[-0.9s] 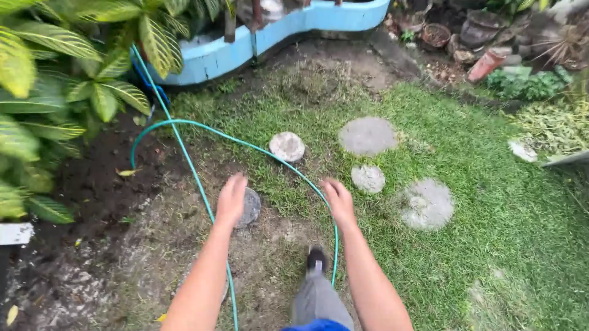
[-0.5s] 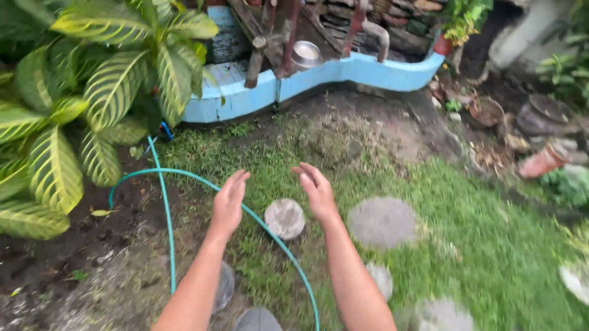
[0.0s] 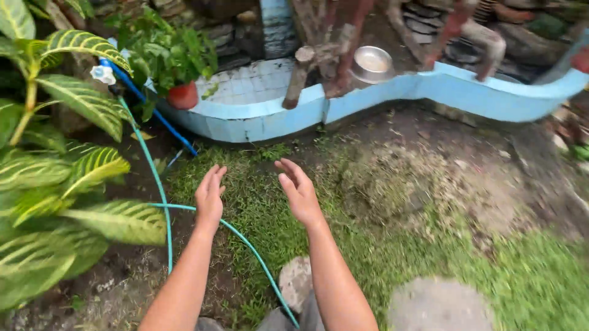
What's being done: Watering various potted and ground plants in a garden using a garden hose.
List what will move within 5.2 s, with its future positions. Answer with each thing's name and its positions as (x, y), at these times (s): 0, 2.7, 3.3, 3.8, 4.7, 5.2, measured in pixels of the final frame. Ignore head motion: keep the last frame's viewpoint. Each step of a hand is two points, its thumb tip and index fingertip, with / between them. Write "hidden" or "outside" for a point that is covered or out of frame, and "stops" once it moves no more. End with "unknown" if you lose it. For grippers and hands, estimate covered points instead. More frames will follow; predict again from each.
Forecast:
green garden hose: (244, 239) (255, 169) (337, 137) (384, 114) (401, 75) (403, 78)
left hand: (214, 175)/(218, 167) (277, 221)/(280, 223) (316, 154)/(328, 167) (302, 54)/(306, 61) (302, 22)/(314, 26) (311, 36)/(306, 42)
right hand: (281, 176)/(282, 160) (222, 102)/(226, 111) (317, 84)/(310, 77) (357, 75)/(344, 66) (370, 24)/(354, 25) (375, 25)/(361, 26)

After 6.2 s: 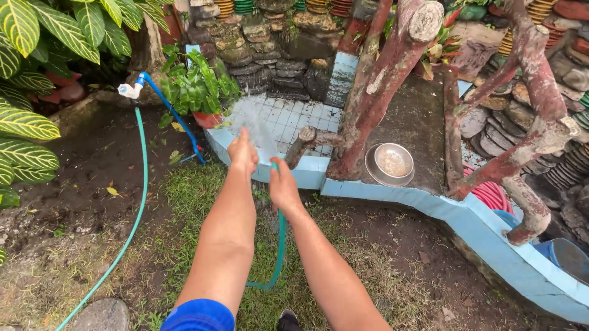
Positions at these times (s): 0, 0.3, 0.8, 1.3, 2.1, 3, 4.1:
green garden hose: (282, 239) (268, 211) (239, 238) (211, 233) (205, 229) (233, 226) (209, 213)
left hand: (240, 129)/(246, 143) (240, 141)/(264, 142) (248, 182)/(249, 175) (221, 178)/(224, 171) (209, 176)/(212, 162) (243, 162)/(245, 167) (229, 165)/(233, 170)
right hand: (275, 169)/(271, 160) (273, 148)/(273, 139) (259, 125)/(258, 132) (257, 116)/(248, 124) (265, 133)/(236, 126) (237, 164)/(242, 161) (248, 140)/(249, 144)

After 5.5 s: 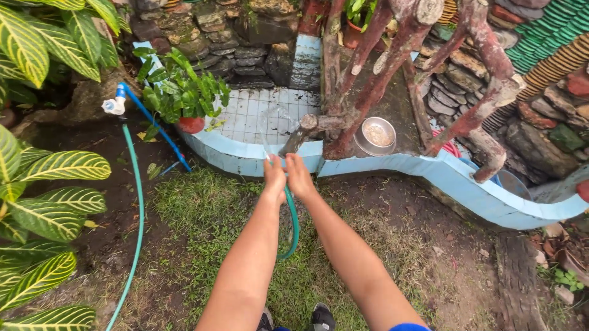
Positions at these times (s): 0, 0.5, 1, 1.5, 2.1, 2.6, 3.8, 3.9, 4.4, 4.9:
green garden hose: (294, 221) (349, 242) (376, 258) (360, 275) (330, 265) (362, 248) (393, 228) (391, 230) (385, 231) (381, 231)
left hand: (273, 154)/(272, 158) (284, 138)/(284, 143) (272, 167)/(269, 174) (267, 330)/(277, 324) (300, 301)/(283, 294) (353, 270)/(350, 278) (376, 262)/(372, 278) (376, 262)/(372, 279) (372, 264)/(367, 281) (370, 265)/(366, 283)
right hand: (290, 165)/(297, 163) (328, 190)/(317, 170) (336, 207)/(323, 202) (318, 204)/(310, 203) (312, 204)/(305, 205) (374, 192)/(374, 206) (396, 154)/(399, 170) (392, 156)/(397, 170) (379, 157)/(385, 174) (379, 158)/(383, 173)

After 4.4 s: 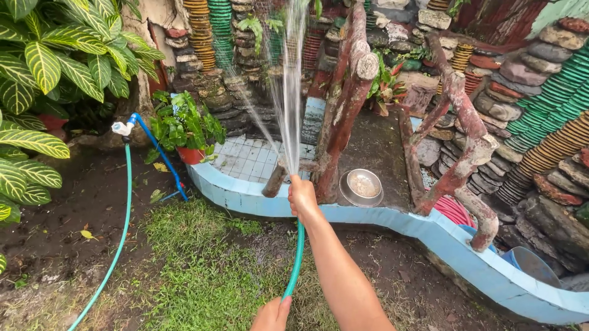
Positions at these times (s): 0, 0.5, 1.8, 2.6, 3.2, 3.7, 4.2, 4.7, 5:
green garden hose: (299, 256) (296, 255) (305, 257) (326, 241) (330, 239) (355, 241) (369, 243) (367, 244) (360, 248)
left hand: (291, 295)/(283, 315) (288, 295)/(282, 316) (292, 297)/(285, 316) (311, 278)/(303, 296) (314, 274)/(306, 293) (334, 276)/(322, 292) (346, 278)/(335, 294) (347, 280)/(335, 297) (342, 285)/(328, 302)
right hand: (293, 177)/(294, 192) (295, 179)/(295, 193) (314, 182)/(312, 193) (342, 161)/(340, 173) (356, 156)/(352, 172) (383, 160)/(380, 176) (398, 161)/(394, 176) (391, 164)/(388, 179) (378, 170)/(376, 184)

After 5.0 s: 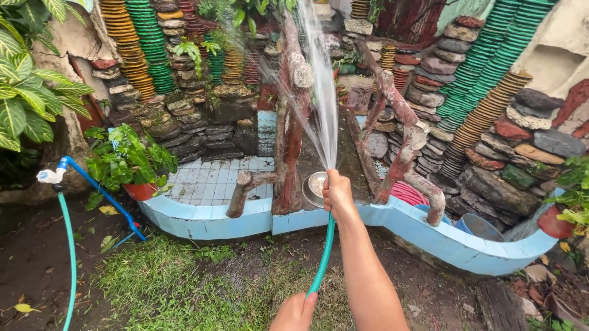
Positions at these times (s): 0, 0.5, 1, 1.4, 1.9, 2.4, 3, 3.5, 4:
green garden hose: (327, 251) (360, 252) (374, 256) (369, 253) (365, 253) (370, 243) (375, 248) (379, 271) (375, 291)
left hand: (317, 292)/(307, 313) (337, 290)/(328, 308) (355, 293)/(346, 311) (352, 290)/(344, 311) (351, 291)/(344, 311) (356, 279)/(349, 300) (362, 287)/(352, 307) (360, 303)/(350, 322) (355, 323)/outside
right hand: (328, 173)/(329, 187) (387, 175)/(385, 189) (399, 175)/(397, 189) (389, 175)/(388, 187) (377, 176)/(378, 185) (385, 161)/(385, 171) (392, 169)/(391, 181) (406, 196)/(402, 199) (397, 220)/(392, 215)

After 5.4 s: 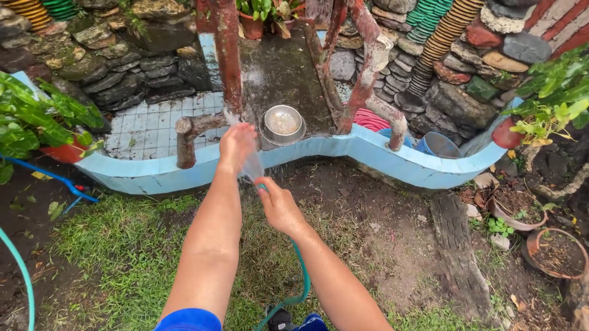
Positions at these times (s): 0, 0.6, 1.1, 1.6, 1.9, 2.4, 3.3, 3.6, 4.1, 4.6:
green garden hose: (304, 268) (258, 297) (240, 318) (229, 313) (223, 313) (211, 312) (174, 327) (153, 321) (115, 250) (89, 256)
left hand: (232, 127)/(242, 124) (177, 172)/(187, 147) (160, 182)/(169, 156) (146, 190)/(146, 170) (141, 193)/(145, 166) (149, 197)/(140, 180) (76, 216)/(106, 218) (97, 263)/(110, 252) (117, 260)/(123, 251) (92, 266)/(108, 256)
right hand: (261, 194)/(252, 187) (204, 222)/(195, 217) (183, 236)/(173, 230) (164, 231)/(154, 229) (155, 231)/(146, 231) (148, 235)/(141, 234) (92, 250)/(80, 248) (88, 231)/(86, 223) (108, 197)/(109, 216) (58, 203)/(65, 223)

